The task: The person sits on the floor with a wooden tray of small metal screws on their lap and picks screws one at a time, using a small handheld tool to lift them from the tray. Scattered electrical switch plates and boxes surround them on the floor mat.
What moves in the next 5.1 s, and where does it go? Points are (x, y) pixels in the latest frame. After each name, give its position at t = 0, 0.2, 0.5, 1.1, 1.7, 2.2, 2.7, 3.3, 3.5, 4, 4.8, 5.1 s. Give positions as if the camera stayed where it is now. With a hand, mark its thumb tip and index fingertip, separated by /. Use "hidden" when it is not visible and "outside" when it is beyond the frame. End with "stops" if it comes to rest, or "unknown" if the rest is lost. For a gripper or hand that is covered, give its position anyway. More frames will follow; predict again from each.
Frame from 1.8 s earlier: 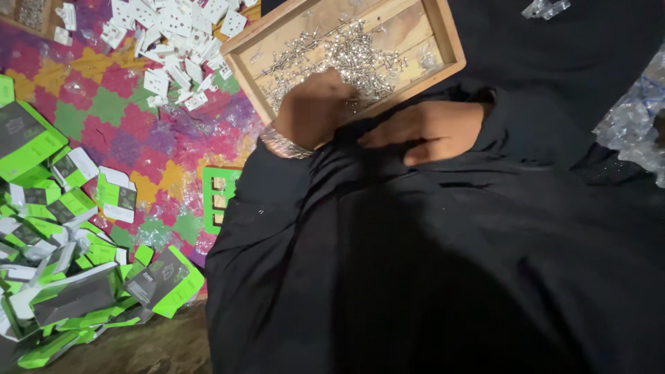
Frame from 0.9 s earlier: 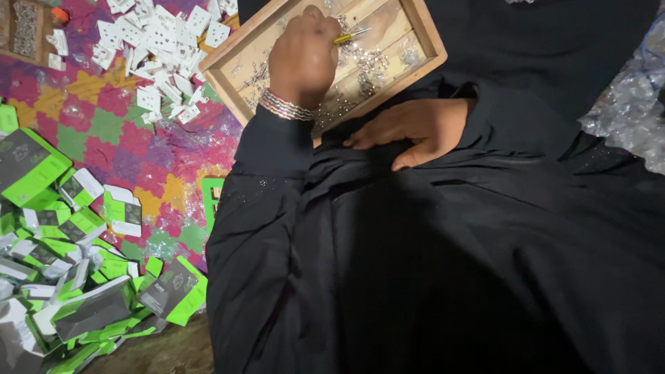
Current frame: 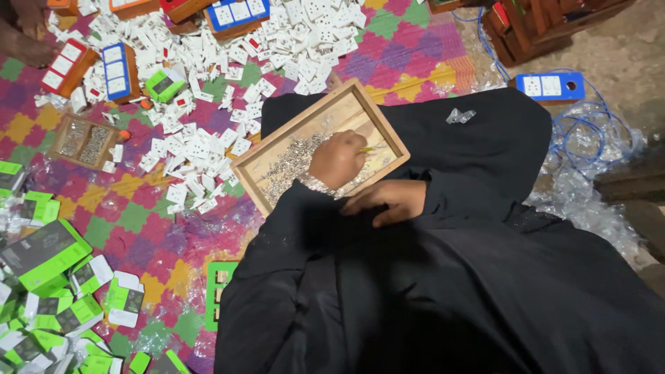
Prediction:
small yellow screwdriver: (366, 150) (333, 154) (326, 160) (331, 159) (337, 164) (344, 156) (346, 152) (348, 148) (346, 146) (346, 150) (337, 158) (334, 158)
small clear plastic part: hidden (348, 153) (335, 152) (345, 150) (352, 159) (357, 144) (357, 140) (353, 141) (353, 142) (353, 147) (353, 155) (348, 151)
left hand: (361, 155)/(362, 149) (343, 153)/(340, 145) (336, 159)/(336, 153) (343, 156)/(341, 145) (347, 161)/(342, 160) (343, 161)/(341, 154) (344, 160)/(343, 150) (348, 153)/(346, 148) (347, 152)/(344, 146) (344, 155)/(339, 149) (345, 157)/(341, 156) (344, 158)/(343, 158)
right hand: (376, 227)/(349, 215) (355, 176)/(350, 168) (339, 158)/(336, 150) (353, 146)/(355, 146) (353, 152)/(353, 152) (363, 137)/(364, 141) (362, 137)/(361, 137) (356, 142)/(353, 134) (355, 140)/(355, 144) (354, 153)/(359, 154) (349, 161)/(355, 162) (351, 159)/(353, 161)

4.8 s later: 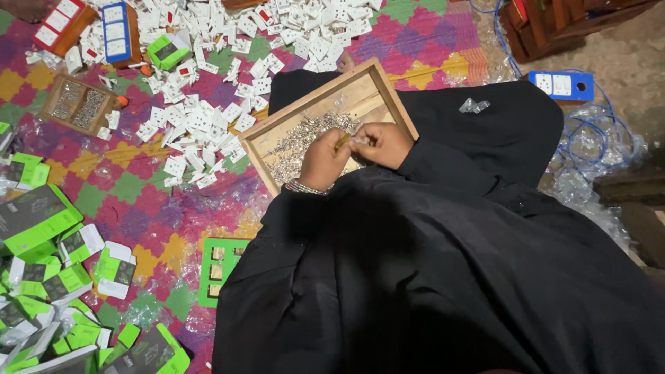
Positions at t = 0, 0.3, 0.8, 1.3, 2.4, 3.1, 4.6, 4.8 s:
small yellow screwdriver: (343, 141) (340, 141) (346, 135) (341, 134) (190, 153) hidden (317, 149) (318, 146)
left hand: (351, 141)/(348, 140) (350, 142)/(349, 142) (344, 142)/(341, 134) (341, 138)/(338, 131) (197, 164)/(188, 164) (332, 185)/(334, 182) (329, 147)/(325, 147) (330, 143)/(325, 148)
right hand: (354, 146)/(361, 147) (356, 144)/(358, 146) (355, 145)/(359, 148) (362, 144)/(365, 146) (378, 133)/(376, 132) (381, 200)/(363, 198) (333, 146)/(333, 142) (337, 147)/(335, 146)

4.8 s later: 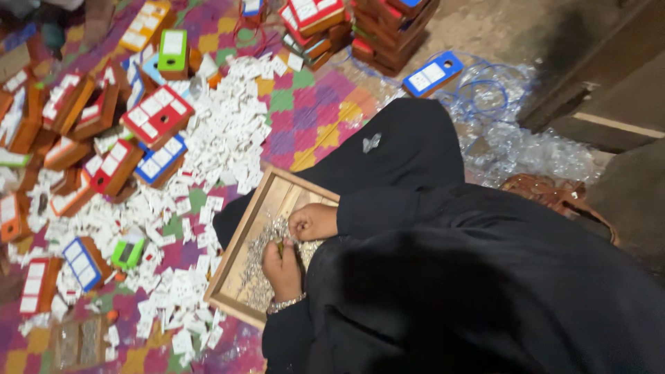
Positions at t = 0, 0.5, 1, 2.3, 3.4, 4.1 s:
left hand: (288, 241)/(287, 246) (288, 237)/(288, 239) (290, 236)/(286, 236) (298, 235)/(295, 232) stops
right hand: (298, 238)/(296, 237) (295, 233)/(292, 232) (297, 235)/(295, 234) (298, 221)/(298, 221) (302, 232)/(309, 228) (310, 238)/(319, 233)

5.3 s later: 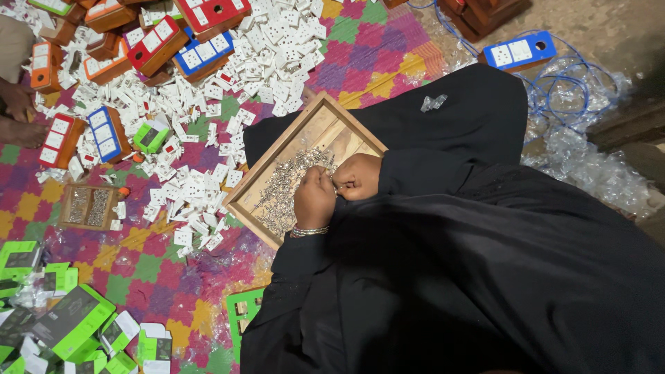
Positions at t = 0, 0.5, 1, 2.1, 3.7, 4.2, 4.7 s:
small yellow screwdriver: hidden (321, 176) (317, 177) (314, 176) (323, 172) (318, 184) (300, 178)
left hand: (322, 172)/(322, 170) (332, 174)/(329, 169) (329, 171)/(328, 170) (322, 171)/(322, 171) (323, 173)/(321, 164) (321, 182)/(320, 176) (302, 179)/(301, 172)
right hand: (343, 197)/(352, 191) (333, 177)/(338, 175) (333, 176)/(335, 174) (329, 169)/(332, 173) (329, 164)/(329, 164) unknown

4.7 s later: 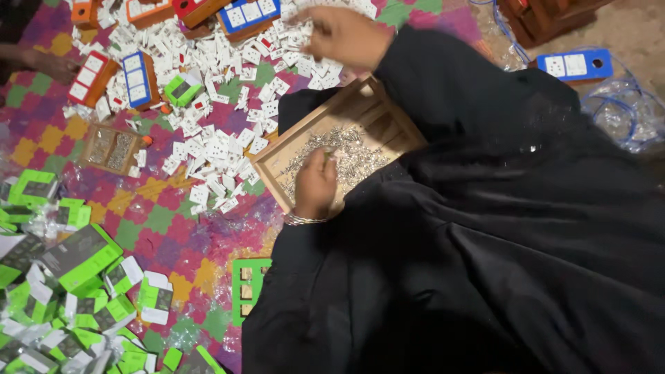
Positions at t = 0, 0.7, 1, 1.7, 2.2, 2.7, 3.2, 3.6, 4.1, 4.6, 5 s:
small yellow screwdriver: (329, 156) (335, 165) (337, 168) (336, 163) (338, 163) (338, 162) (346, 157) (346, 162) (343, 161) (353, 148) (351, 150)
small clear plastic part: hidden hidden hidden (346, 153) (350, 155) (351, 151) (359, 146) (357, 156) (356, 150) (360, 138) (357, 143)
left hand: (332, 158)/(331, 150) (248, 178)/(238, 170) (349, 167)/(340, 152) (346, 157)/(346, 154) (349, 159)/(347, 154) (347, 158)/(346, 155) (358, 151)/(354, 150) (353, 157)/(350, 155) (354, 160)/(348, 150) (351, 157)/(352, 140) (350, 159)/(351, 143)
right hand: (309, 62)/(299, 42) (364, 158)/(347, 130) (360, 158)/(343, 126) (352, 159)/(347, 152) (354, 154)/(353, 155) (352, 155)/(352, 154) (359, 143)/(358, 145) (362, 155)/(360, 155) (359, 143)/(356, 145) (364, 130)/(360, 133) (358, 137)/(357, 138)

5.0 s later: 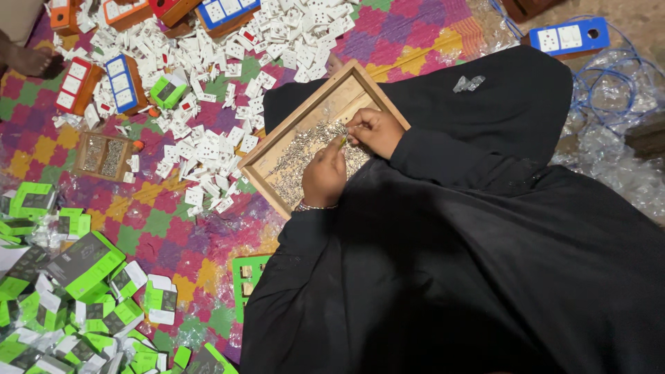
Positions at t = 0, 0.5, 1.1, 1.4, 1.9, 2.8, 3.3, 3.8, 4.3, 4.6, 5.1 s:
small yellow screwdriver: (342, 142) (345, 140) (349, 138) (342, 145) (345, 144) (334, 154) (332, 152) (337, 154) (336, 154) (335, 155) (338, 149)
small clear plastic part: (348, 134) hidden hidden hidden hidden (348, 144) (345, 144) (349, 147) (352, 142) (352, 144) (350, 149)
left hand: (342, 151)/(341, 134) (342, 147)/(342, 134) (348, 148)/(347, 135) (349, 145)/(347, 138) (339, 148)/(338, 143) (343, 150)/(342, 148) (343, 150)/(344, 155) (346, 151)/(345, 149) (344, 151)/(346, 149) (344, 152)/(344, 145) (340, 150)/(338, 145)
right hand: (349, 128)/(348, 129) (352, 128)/(352, 131) (354, 138)/(350, 138) (352, 134)/(346, 127) (352, 163)/(356, 160) (348, 148)/(350, 150) (349, 149)/(348, 147) (354, 152)/(356, 151) (354, 150)/(360, 153) (353, 152)/(359, 155) (355, 155)/(360, 157)

